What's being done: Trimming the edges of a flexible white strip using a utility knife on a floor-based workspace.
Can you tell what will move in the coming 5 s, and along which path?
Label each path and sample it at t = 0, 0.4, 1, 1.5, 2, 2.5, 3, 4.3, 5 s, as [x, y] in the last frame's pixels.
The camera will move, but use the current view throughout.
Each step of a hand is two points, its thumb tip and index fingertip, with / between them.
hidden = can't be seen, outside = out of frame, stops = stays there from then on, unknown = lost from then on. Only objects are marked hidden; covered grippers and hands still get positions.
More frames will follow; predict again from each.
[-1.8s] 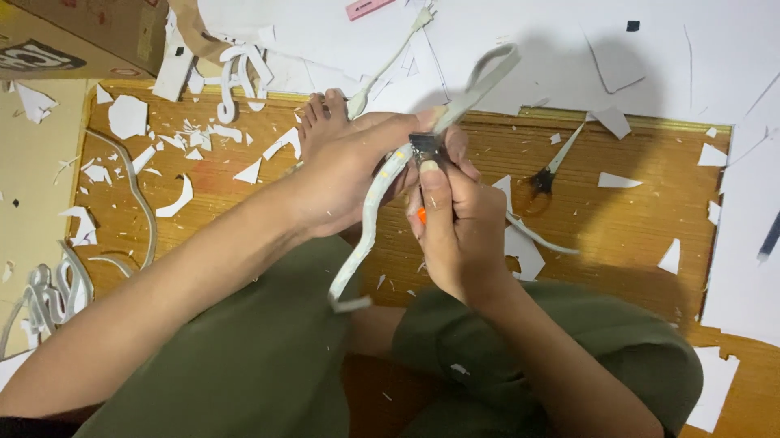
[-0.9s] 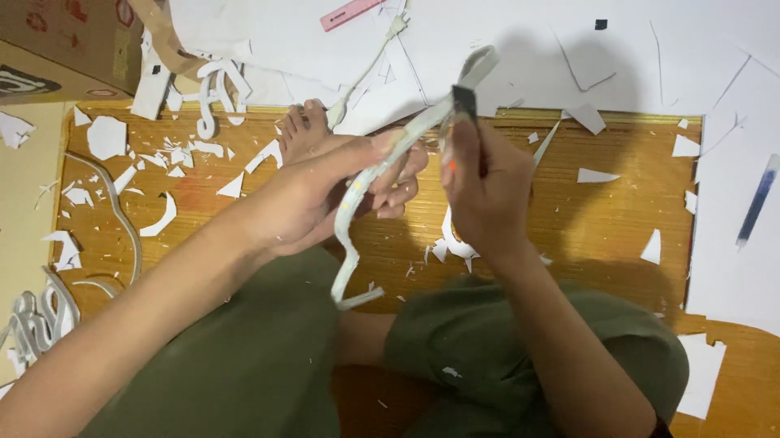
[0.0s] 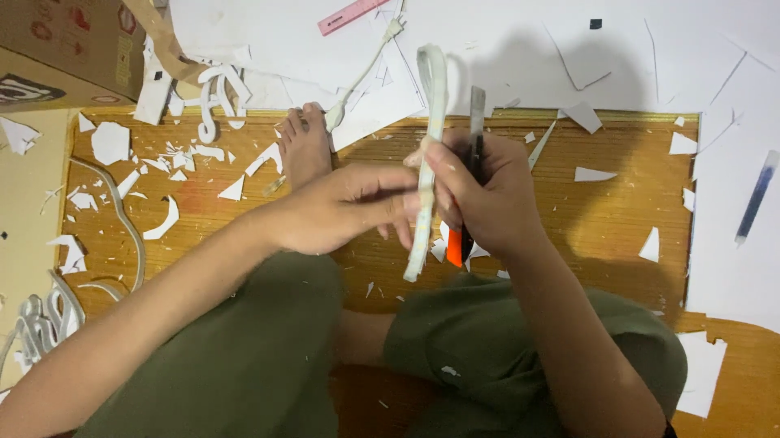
flexible white curved strip: [434, 136] [388, 134] [427, 156] [416, 151] [391, 141] [392, 146] [392, 150] stops
orange and black utility knife: [467, 189] [418, 211] [485, 185] [477, 181] [433, 207] [433, 209] [430, 207] [427, 209] [420, 208]
left hand: [416, 209]/[430, 218] [380, 111]/[396, 157] [401, 154]/[380, 205] [395, 128]/[390, 185] [380, 122]/[386, 167] [382, 128]/[411, 149] [388, 128]/[414, 144] [387, 133]/[417, 148] [393, 129]/[421, 152]
right hand: [433, 156]/[423, 163] [377, 200]/[408, 234] [462, 139]/[452, 139] [469, 130]/[463, 133] [425, 166]/[417, 205] [420, 164]/[417, 212] [420, 163]/[415, 208] [416, 167]/[415, 213] [417, 163]/[404, 208]

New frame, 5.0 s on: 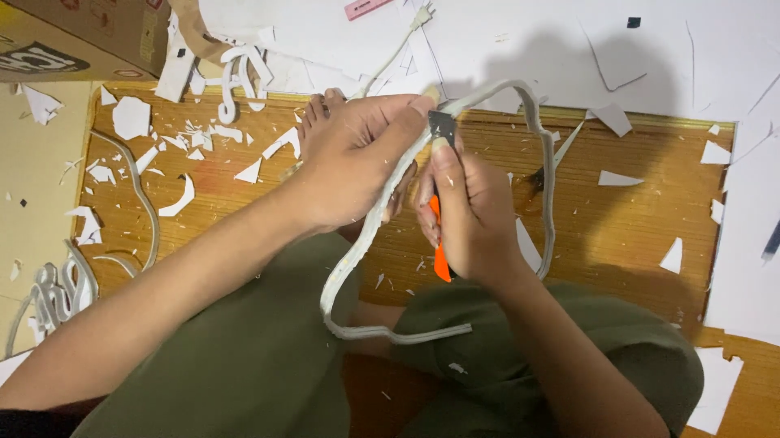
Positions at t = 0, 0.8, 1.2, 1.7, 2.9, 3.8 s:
orange and black utility knife: [441, 202] [427, 210] [425, 218] [468, 193] [480, 187] [485, 182]
left hand: [418, 117]/[445, 143] [419, 101]/[421, 154] [433, 117]/[415, 164] [424, 108]/[437, 147] [418, 109]/[415, 158] [422, 117]/[402, 162]
right hand: [441, 154]/[424, 200] [442, 144]/[416, 198] [449, 149]/[417, 206] [438, 152]/[435, 145] [449, 146]/[447, 147] [441, 158]/[439, 153]

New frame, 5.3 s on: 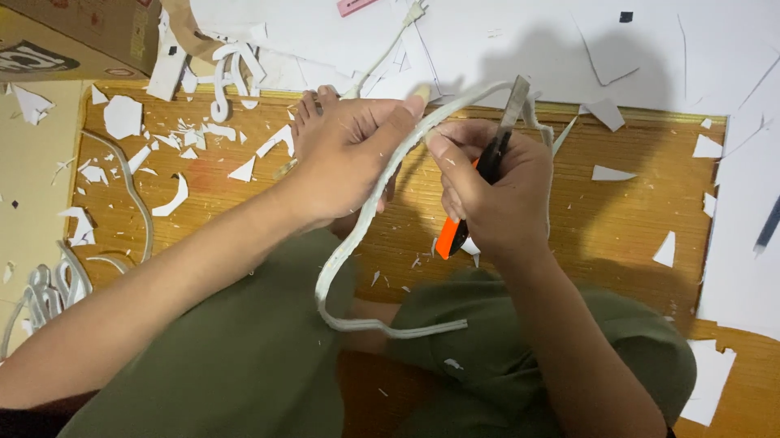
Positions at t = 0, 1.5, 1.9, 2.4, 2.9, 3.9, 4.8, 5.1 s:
orange and black utility knife: [483, 174] [437, 205] [445, 201] stops
left hand: [412, 107]/[402, 172] [412, 100]/[431, 139] [414, 102]/[433, 138] [410, 101]/[435, 129] [414, 96]/[432, 142] [411, 111]/[437, 125] [409, 111]/[439, 117] [412, 112]/[444, 117]
right hand: [440, 147]/[439, 150] [426, 154]/[421, 201] [436, 147]/[430, 199] stops

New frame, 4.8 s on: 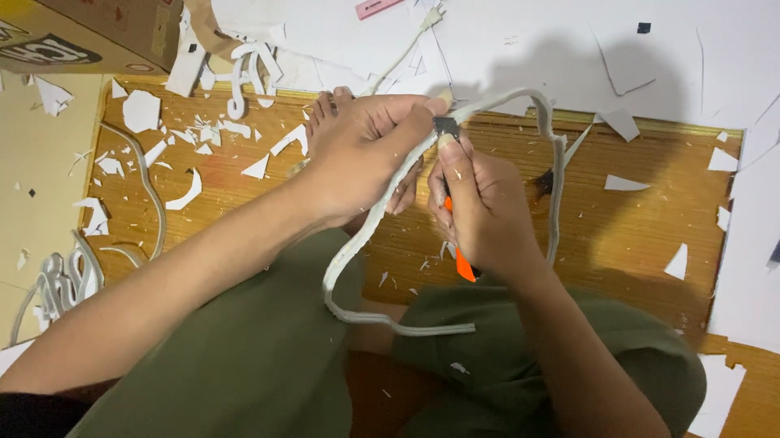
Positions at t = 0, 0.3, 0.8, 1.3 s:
orange and black utility knife: [453, 203] [456, 205] [478, 190] [498, 183]
left hand: [426, 118]/[454, 124] [428, 118]/[459, 125] [427, 103]/[452, 135] [428, 111]/[436, 149]
right hand: [449, 149]/[442, 205] [449, 149]/[443, 203] [455, 154]/[443, 177] [442, 159]/[456, 138]

